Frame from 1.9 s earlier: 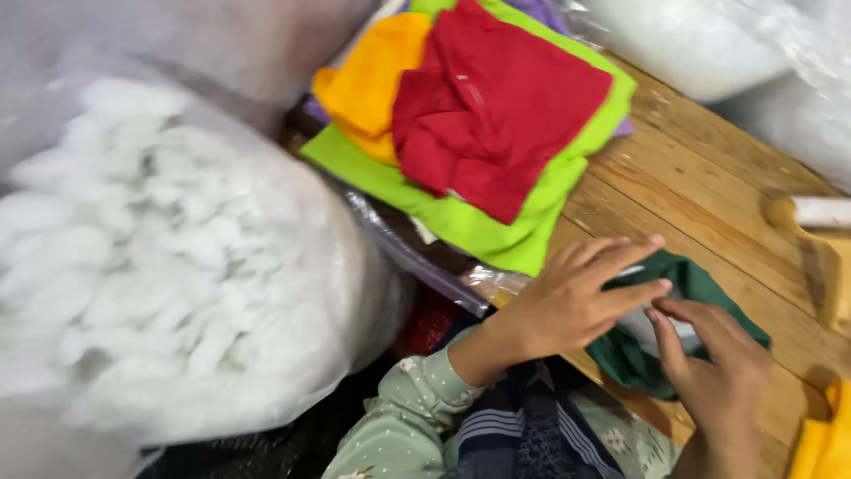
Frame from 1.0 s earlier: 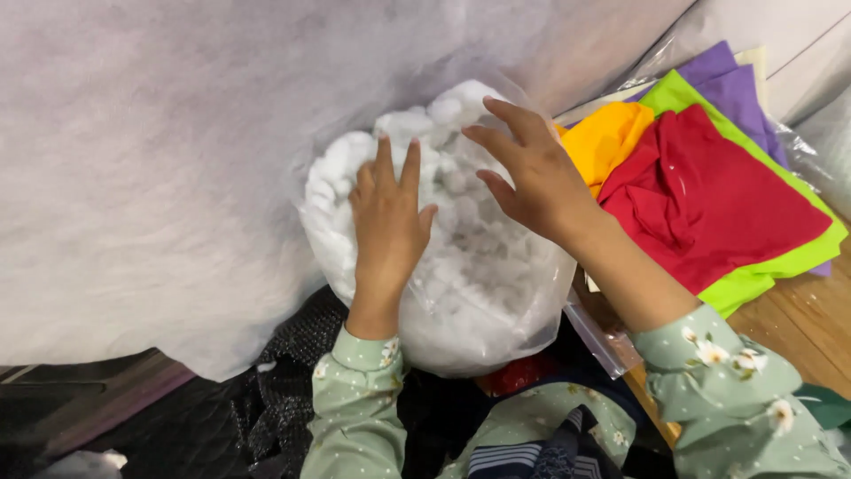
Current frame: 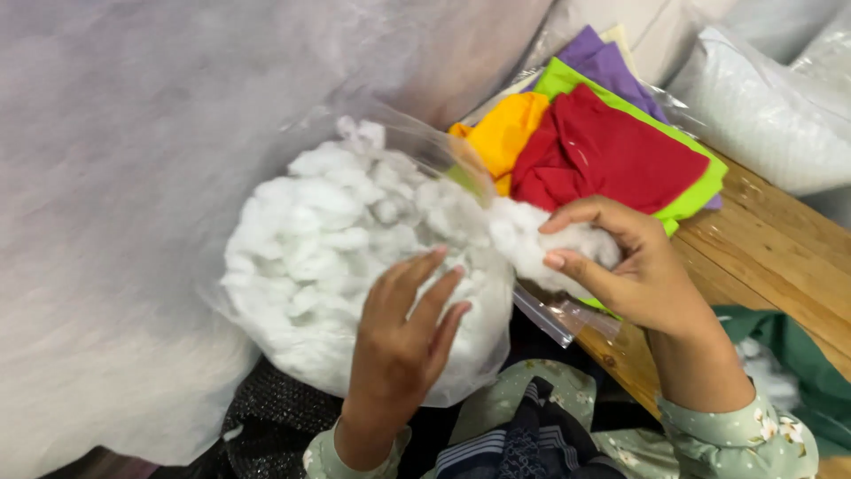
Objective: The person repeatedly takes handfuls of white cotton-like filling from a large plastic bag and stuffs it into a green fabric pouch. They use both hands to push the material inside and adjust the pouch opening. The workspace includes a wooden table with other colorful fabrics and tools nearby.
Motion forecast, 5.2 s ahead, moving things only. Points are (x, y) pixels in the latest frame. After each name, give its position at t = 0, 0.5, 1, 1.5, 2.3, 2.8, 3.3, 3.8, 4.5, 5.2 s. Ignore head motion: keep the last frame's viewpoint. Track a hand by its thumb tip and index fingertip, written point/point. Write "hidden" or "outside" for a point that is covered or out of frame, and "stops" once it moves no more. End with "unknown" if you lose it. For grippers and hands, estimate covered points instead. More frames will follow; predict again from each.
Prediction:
handful of white filling: (556, 245) outside outside outside outside (813, 272) (845, 298) outside outside outside
left hand: (468, 302)/(459, 268) (820, 346)/(806, 355) (803, 315)/(816, 317) (840, 343)/outside (839, 313)/(831, 310) (777, 262)/(770, 261) (826, 317)/(835, 284) (825, 315)/(838, 310) (841, 292)/(844, 290) (825, 290)/(813, 280)
right hand: (547, 258)/(549, 234) (849, 380)/outside (840, 330)/(849, 309) (828, 322)/outside outside outside outside outside outside outside

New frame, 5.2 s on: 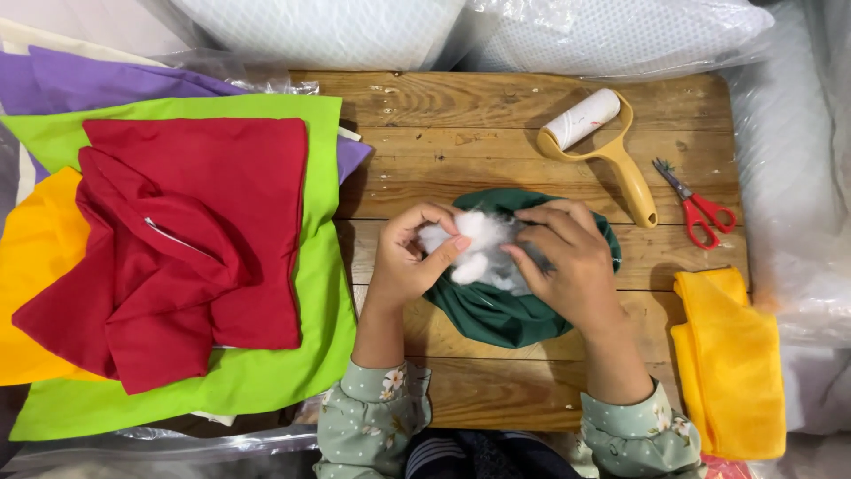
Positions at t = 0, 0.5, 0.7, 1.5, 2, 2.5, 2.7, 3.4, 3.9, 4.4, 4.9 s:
handful of white filling: (468, 242) (492, 256) (499, 254) (482, 240) (476, 259) (493, 266) (490, 268) (512, 232) (495, 251) hidden hidden
left hand: (466, 239)/(452, 233) (498, 262)/(469, 245) (503, 265)/(496, 229) (455, 244)/(441, 227) (481, 264)/(459, 246) (492, 260)/(487, 254) (485, 262)/(485, 258) (448, 245)/(445, 244) (471, 252)/(478, 235) (464, 251)/(484, 225) (452, 258)/(490, 224)
right hand: (508, 238)/(517, 238) (490, 275)/(518, 196) (506, 252)/(505, 241) (534, 240)/(577, 238) (495, 278)/(505, 276) (493, 267)/(496, 253) (502, 261)/(497, 262) (576, 224)/(591, 225) (511, 264)/(507, 258) (478, 306)/(477, 300) (512, 311)/(508, 250)

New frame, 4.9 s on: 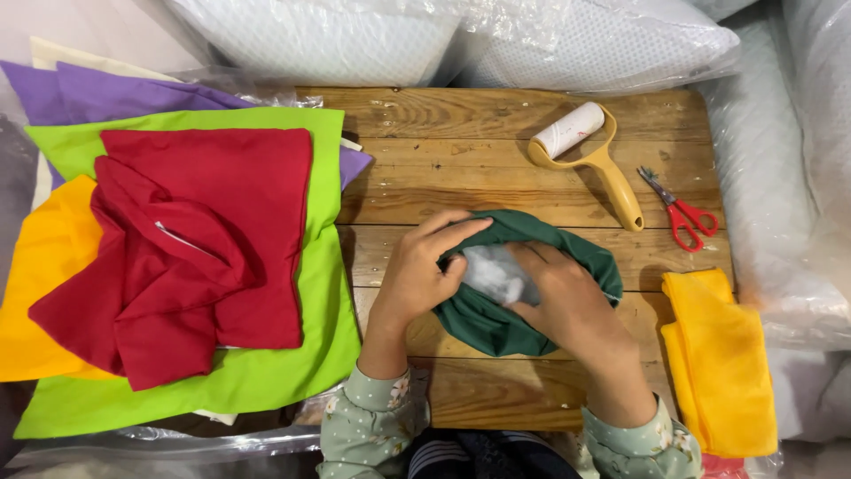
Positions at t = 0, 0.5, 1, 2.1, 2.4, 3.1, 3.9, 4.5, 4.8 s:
dark green fabric pouch: (516, 279) (508, 301) (505, 322) (498, 319) (497, 312) (499, 315) (497, 325) stops
left hand: (454, 251)/(489, 218) (475, 323)/(478, 267) (489, 297)/(491, 311) (474, 332)/(479, 282) (465, 332)/(471, 313) (475, 314)/(473, 301) outside outside outside
right hand: (511, 306)/(506, 247) (520, 343)/(504, 309) (517, 329)/(510, 323) (514, 336)/(497, 336) (522, 342)/(503, 288) (524, 325)/(496, 321) outside outside outside

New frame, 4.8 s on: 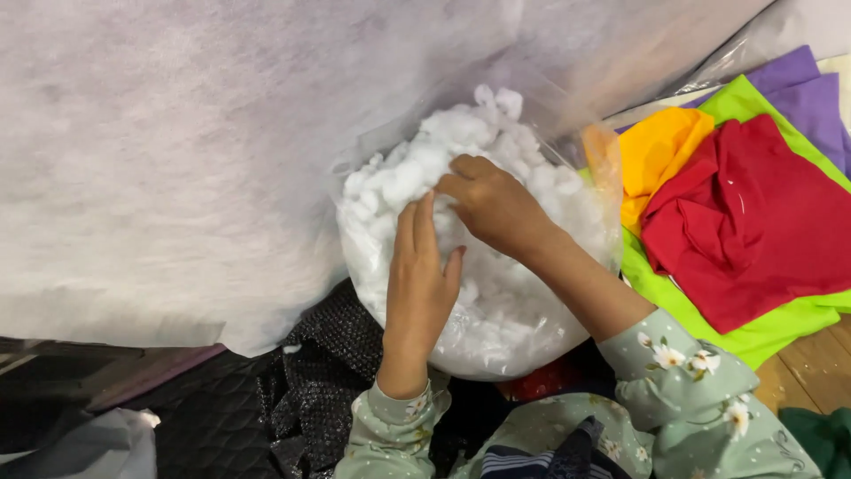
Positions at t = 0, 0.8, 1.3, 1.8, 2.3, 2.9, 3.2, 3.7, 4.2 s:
dark green fabric pouch: (822, 439) (822, 439) (822, 439) (822, 439) (822, 439) (822, 439) (822, 439) outside outside
handful of white filling: hidden (605, 314) outside outside outside outside outside outside outside
left hand: (459, 249)/(426, 187) (630, 378)/(612, 285) outside outside outside outside outside outside outside
right hand: (462, 204)/(444, 190) (634, 333)/(641, 336) outside outside outside outside outside outside outside

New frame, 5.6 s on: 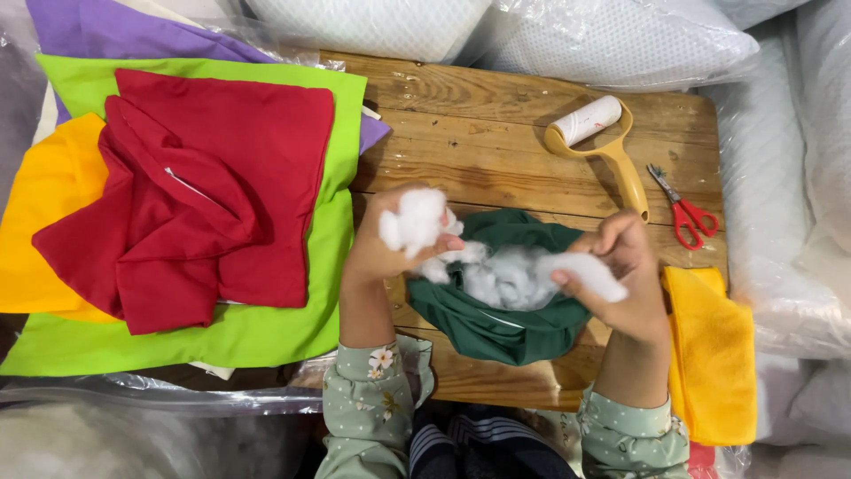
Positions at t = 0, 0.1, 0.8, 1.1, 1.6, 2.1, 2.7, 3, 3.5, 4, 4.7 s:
handful of white filling: (419, 226) (451, 224) (447, 238) (442, 225) (476, 248) (458, 238) (452, 229) (467, 224) (473, 240) (468, 247) (477, 242)
left hand: (465, 253)/(451, 231) (482, 264)/(464, 219) (473, 257)/(465, 231) (475, 240)/(466, 221) (498, 283)/(511, 235) (488, 268)/(488, 230) (485, 234)/(484, 216) (488, 236)/(498, 211) (470, 239)/(501, 227) (462, 235)/(492, 220) (444, 252)/(488, 218)
right hand: (554, 276)/(593, 251) (517, 282)/(534, 290) (489, 269)/(490, 282) (480, 276)/(463, 278) (526, 305)/(546, 217) (559, 248)/(547, 251) (495, 299)/(493, 302) (556, 251)/(544, 245) (525, 255)/(531, 245) (516, 273)/(509, 278) (499, 300)/(489, 299)

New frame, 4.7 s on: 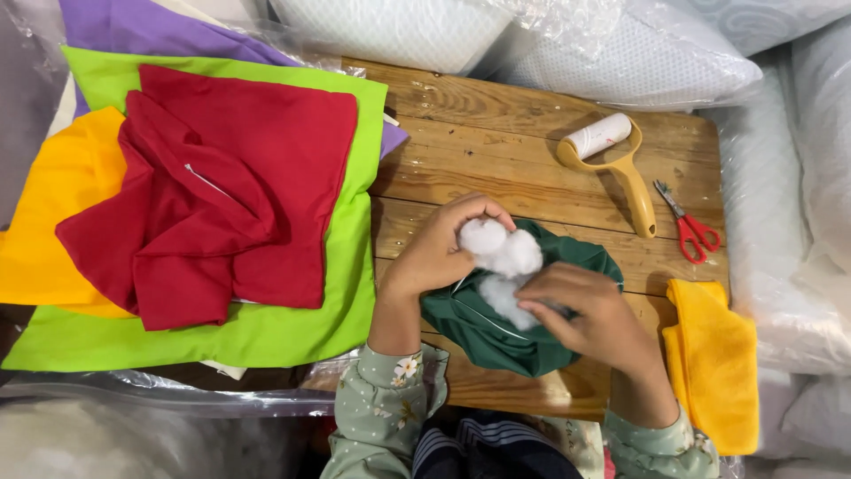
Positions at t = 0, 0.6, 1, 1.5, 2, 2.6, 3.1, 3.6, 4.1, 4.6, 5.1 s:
dark green fabric pouch: (516, 298) (516, 298) (516, 298) (523, 295) (550, 304) (516, 291) (523, 321) (505, 312) (510, 297) (510, 294) (516, 299)
handful of white filling: (500, 247) (520, 261) (525, 269) (581, 266) hidden hidden hidden hidden hidden hidden hidden
left hand: (466, 256)/(512, 224) (537, 291)/(539, 242) (521, 272)/(517, 257) (562, 283)/(563, 294) (597, 322)/(597, 327) (493, 314)/(489, 315) (480, 313)/(489, 311) (487, 310)/(497, 291) (486, 303)/(487, 305) (476, 319)/(488, 284) (480, 303)/(483, 307)
right hand: (521, 305)/(511, 303) (548, 270)/(552, 264) (607, 280)/(611, 279) (607, 280)/(614, 268) (641, 291)/(654, 297) (520, 325)/(528, 317) (564, 328)/(542, 317) (520, 331)/(511, 322) (532, 325)/(531, 322) (495, 323)/(500, 319) (565, 318)/(565, 318)

